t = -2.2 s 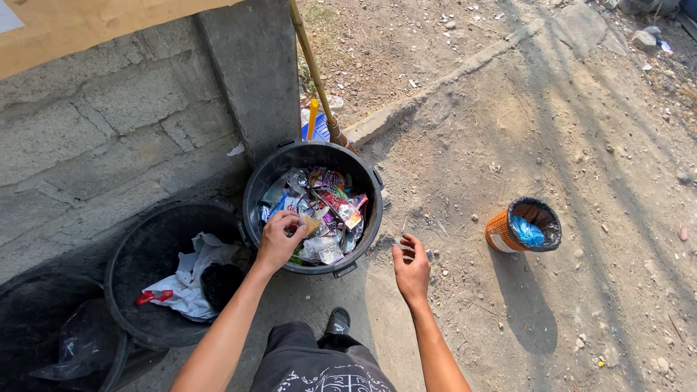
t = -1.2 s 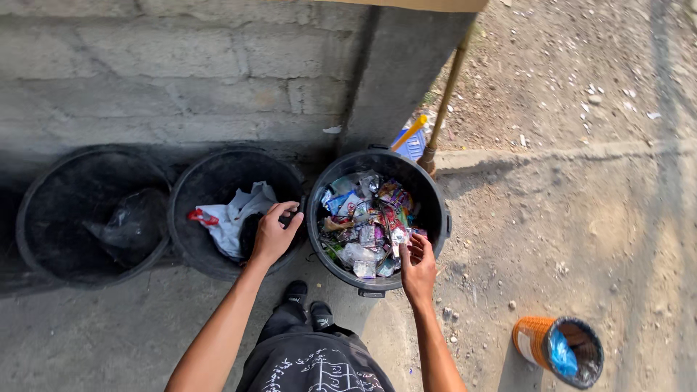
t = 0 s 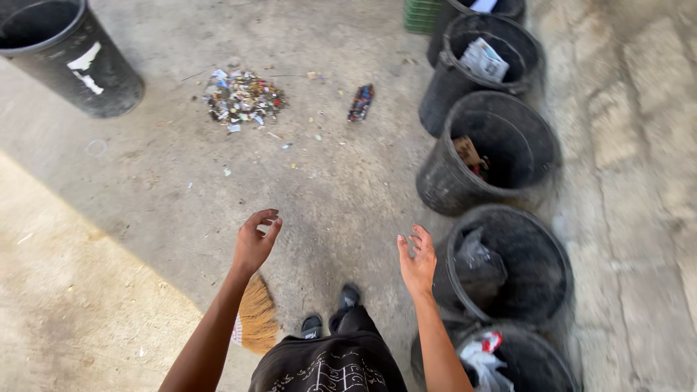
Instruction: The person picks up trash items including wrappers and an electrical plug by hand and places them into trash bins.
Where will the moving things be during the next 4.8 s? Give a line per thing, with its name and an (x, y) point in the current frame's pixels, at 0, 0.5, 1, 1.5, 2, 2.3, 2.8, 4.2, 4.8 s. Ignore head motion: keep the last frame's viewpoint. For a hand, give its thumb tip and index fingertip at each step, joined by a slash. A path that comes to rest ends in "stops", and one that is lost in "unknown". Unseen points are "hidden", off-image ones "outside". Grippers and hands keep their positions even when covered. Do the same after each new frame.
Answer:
green, white and orange wrapper: hidden hidden hidden hidden (243, 109) (243, 109) (243, 109) (232, 121) (232, 121)
left hand: (279, 221)/(276, 212) (249, 150)/(244, 146) (212, 76)/(208, 75) (199, 31)/(195, 33) (216, 74)/(214, 76) (234, 111)/(233, 112) (246, 124)/(243, 122) (236, 136)/(234, 136) (236, 133)/(232, 133)
right hand: (400, 238)/(415, 226) (354, 132)/(362, 120) (281, 69)/(286, 59) (248, 31)/(253, 23) (245, 68)/(249, 66) (255, 108)/(258, 106) (267, 130)/(272, 129) (266, 126)/(263, 124) (261, 119)/(258, 115)

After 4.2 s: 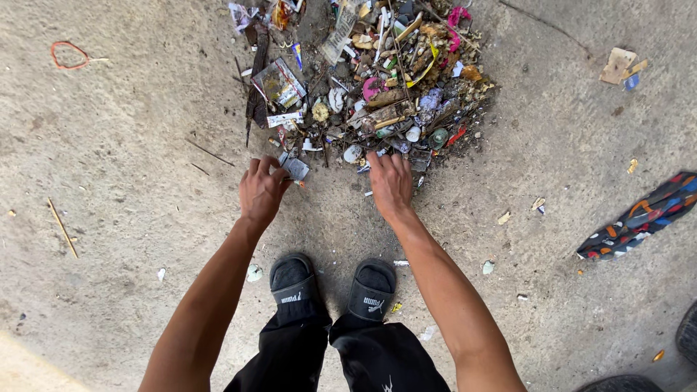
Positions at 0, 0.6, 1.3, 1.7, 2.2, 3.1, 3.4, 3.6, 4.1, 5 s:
green, white and orange wrapper: (293, 169) (296, 172) hidden hidden hidden hidden outside outside outside outside
white electrical plug: (366, 164) (369, 174) hidden hidden hidden hidden outside outside outside outside

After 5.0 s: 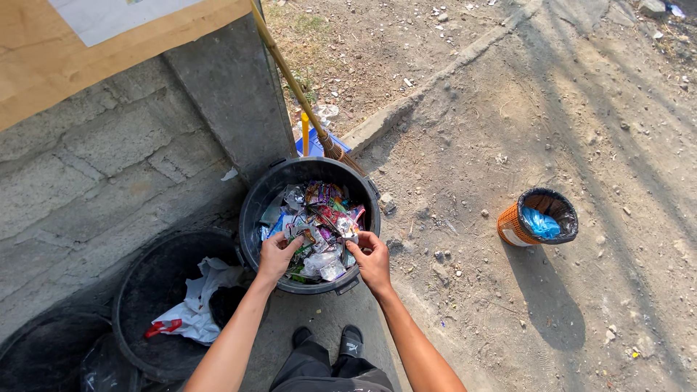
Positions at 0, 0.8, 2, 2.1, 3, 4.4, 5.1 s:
white electrical plug: (348, 230) (359, 219) outside outside outside hidden hidden
left hand: (302, 238)/(301, 233) (290, 213)/(284, 208) outside outside outside unknown
right hand: (347, 243)/(351, 237) (356, 225)/(360, 219) outside outside outside unknown

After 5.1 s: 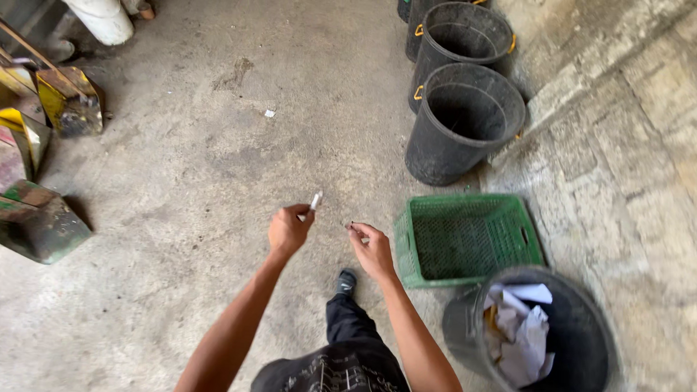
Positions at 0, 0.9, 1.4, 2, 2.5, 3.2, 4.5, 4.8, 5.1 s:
white electrical plug: (316, 200) (310, 15) outside outside outside outside outside outside outside
left hand: (314, 215)/(311, 210) (306, 21)/(312, 25) outside outside outside outside outside outside outside
right hand: (351, 232)/(349, 225) (320, 1)/(321, 0) outside outside outside outside outside outside outside

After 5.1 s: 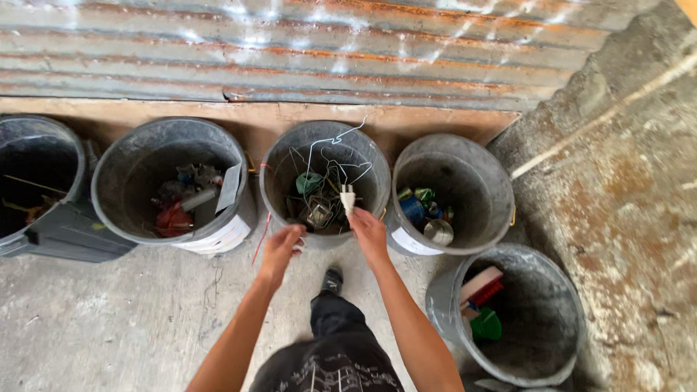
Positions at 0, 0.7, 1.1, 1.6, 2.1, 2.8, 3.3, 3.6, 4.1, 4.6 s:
left hand: (298, 230)/(305, 231) (343, 148)/(346, 154) (415, 202)/(415, 208) (503, 377)/(496, 383) outside outside outside outside unknown
right hand: (351, 217)/(351, 210) (407, 187)/(409, 185) (453, 268)/(455, 268) outside outside outside outside unknown

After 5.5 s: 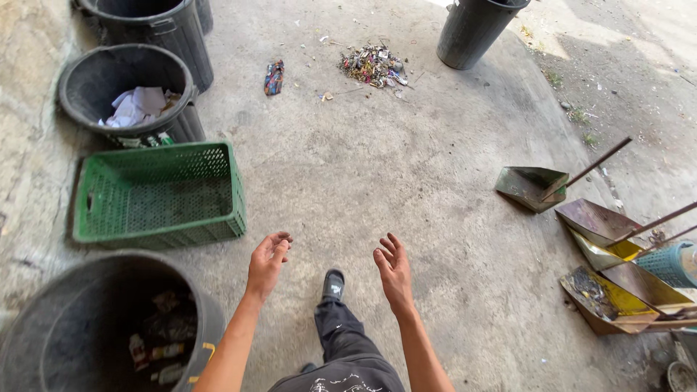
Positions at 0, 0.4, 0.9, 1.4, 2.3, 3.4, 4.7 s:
left hand: (285, 241)/(288, 235) (278, 141)/(281, 141) (279, 42)/(282, 45) outside outside (376, 13)/(375, 18) (365, 64)/(368, 65)
right hand: (377, 251)/(390, 234) (361, 139)/(372, 132) (346, 48)/(356, 49) (374, 9)/(384, 17) outside (409, 22)/(411, 26) (386, 65)/(387, 66)

